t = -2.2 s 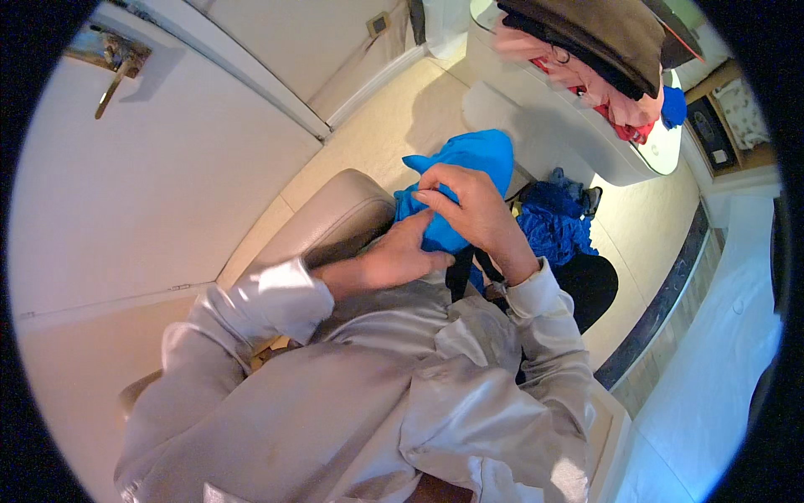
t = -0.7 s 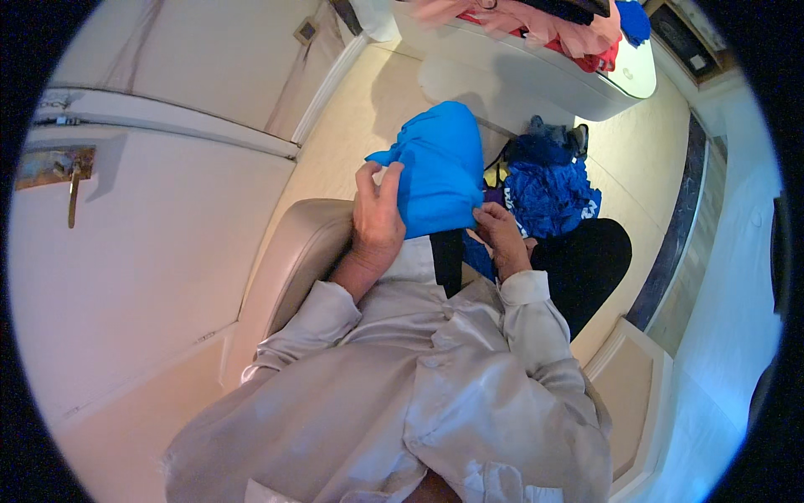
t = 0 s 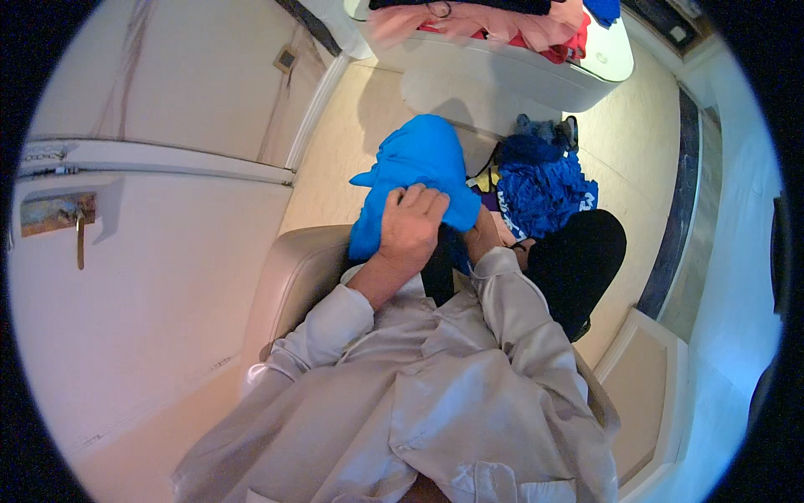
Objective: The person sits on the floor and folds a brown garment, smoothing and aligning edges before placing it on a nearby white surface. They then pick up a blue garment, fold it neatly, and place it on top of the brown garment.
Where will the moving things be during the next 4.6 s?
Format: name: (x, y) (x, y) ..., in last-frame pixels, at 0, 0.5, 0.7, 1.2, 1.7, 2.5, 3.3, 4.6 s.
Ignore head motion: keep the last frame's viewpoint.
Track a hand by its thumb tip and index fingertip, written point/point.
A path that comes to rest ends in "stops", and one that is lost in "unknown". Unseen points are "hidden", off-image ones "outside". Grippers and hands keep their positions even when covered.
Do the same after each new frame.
bright blue shirt with white logo: (421, 170) (472, 154) (524, 170) (526, 218) (546, 229) (515, 212) (504, 202) (485, 180)
left hand: (433, 215)/(443, 197) (410, 183)/(420, 157) (434, 204)/(453, 183) (470, 245)/(493, 240) (491, 258)/(512, 246) (455, 156)/(445, 156) (448, 161)/(454, 142) (445, 104)/(442, 76)
right hand: (461, 203)/(456, 194) (547, 173)/(558, 140) (626, 177)/(643, 159) (582, 305)/(591, 299) (605, 315)/(628, 311) (542, 244)/(543, 210) (520, 197)/(518, 163) (479, 179)/(494, 146)

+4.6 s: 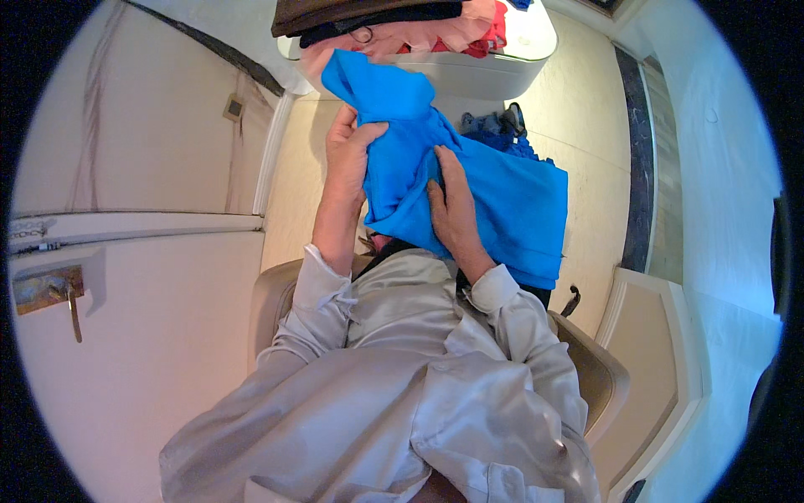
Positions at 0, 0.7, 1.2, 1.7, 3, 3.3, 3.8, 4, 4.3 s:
bright blue shirt with white logo: (437, 182) (459, 181) (525, 209) (514, 225) (477, 203) (479, 204) stops
left hand: (384, 122)/(377, 96) (437, 103)/(430, 79) (574, 146)/(568, 132) (568, 201)/(565, 189) (416, 159)/(411, 156) (418, 158)/(418, 158) (416, 174)/(416, 171) (417, 184)/(410, 173) (438, 198)/(402, 161)
right hand: (432, 183)/(440, 149) (457, 177)/(465, 150) (466, 202)/(464, 180) (448, 220)/(444, 202) (403, 223)/(397, 201) (413, 234)/(405, 213) (427, 257)/(420, 234) (429, 265)/(418, 243) (434, 272)/(430, 251)

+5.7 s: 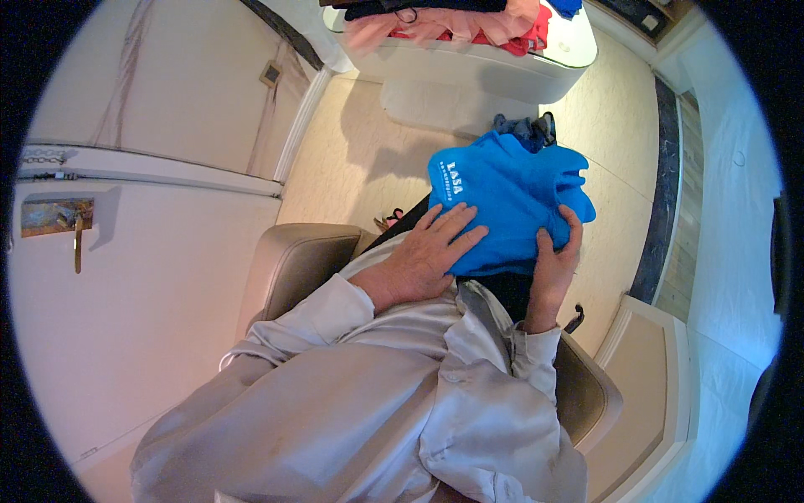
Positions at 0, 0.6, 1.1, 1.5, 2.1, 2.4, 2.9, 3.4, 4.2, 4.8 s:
bright blue shirt with white logo: (506, 201) (516, 204) (515, 201) (513, 204) (513, 215) (510, 217) (529, 228) (524, 233) (547, 240) (537, 235)
left hand: (449, 277)/(486, 232) (494, 251)/(480, 232) (558, 237)/(548, 210) (505, 260)/(528, 215) (534, 226)/(541, 210) (555, 190)/(566, 162) (557, 211)/(568, 181) (567, 212)/(580, 191) (603, 228)/(616, 249) (612, 194)/(621, 200)
right hand: (538, 233)/(556, 208) (518, 260)/(527, 242) (540, 266)/(547, 248) (540, 265)/(546, 245) (569, 267)/(564, 264) (562, 268)/(561, 263) (613, 269)/(619, 260) (616, 274)/(613, 261) (629, 281)/(639, 266) (607, 286)/(620, 279)

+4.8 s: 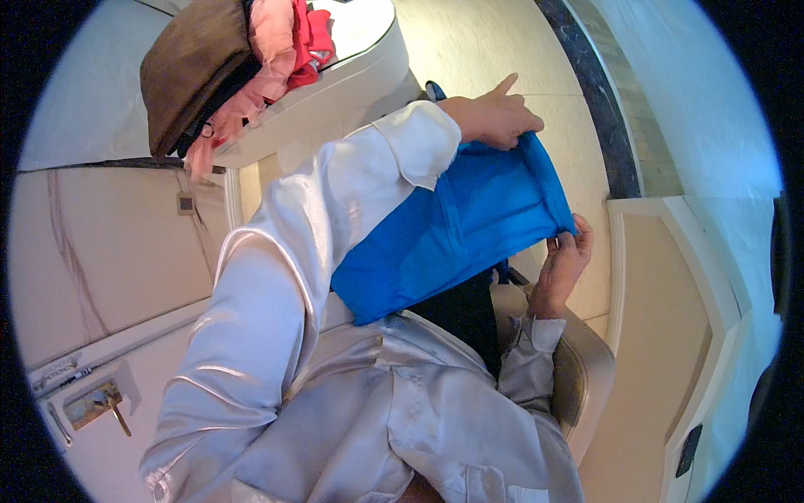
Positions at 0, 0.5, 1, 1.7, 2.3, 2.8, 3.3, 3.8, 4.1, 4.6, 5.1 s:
bright blue shirt with white logo: (452, 226) (434, 223) (458, 213) (418, 215) (395, 216) (401, 216) (408, 220) (419, 216) (424, 217) (422, 215) (420, 212)
left hand: (508, 134)/(524, 133) (512, 132)/(524, 122) (514, 134)/(527, 126) (439, 99)/(447, 96) (346, 186)/(344, 189) (337, 195)/(343, 190) (444, 137)/(420, 128) (432, 104)/(416, 105) (455, 115)/(449, 95) (397, 238)/(422, 190) (398, 248)/(430, 232)
right hand: (560, 230)/(571, 215) (532, 215)/(518, 211) (566, 214)/(556, 199) (495, 258)/(506, 245) (430, 298)/(420, 295) (452, 297)/(443, 280) (467, 247)/(484, 221) (476, 244)/(482, 230) (494, 239)/(497, 228) (497, 237)/(502, 218) (504, 236)/(501, 219)

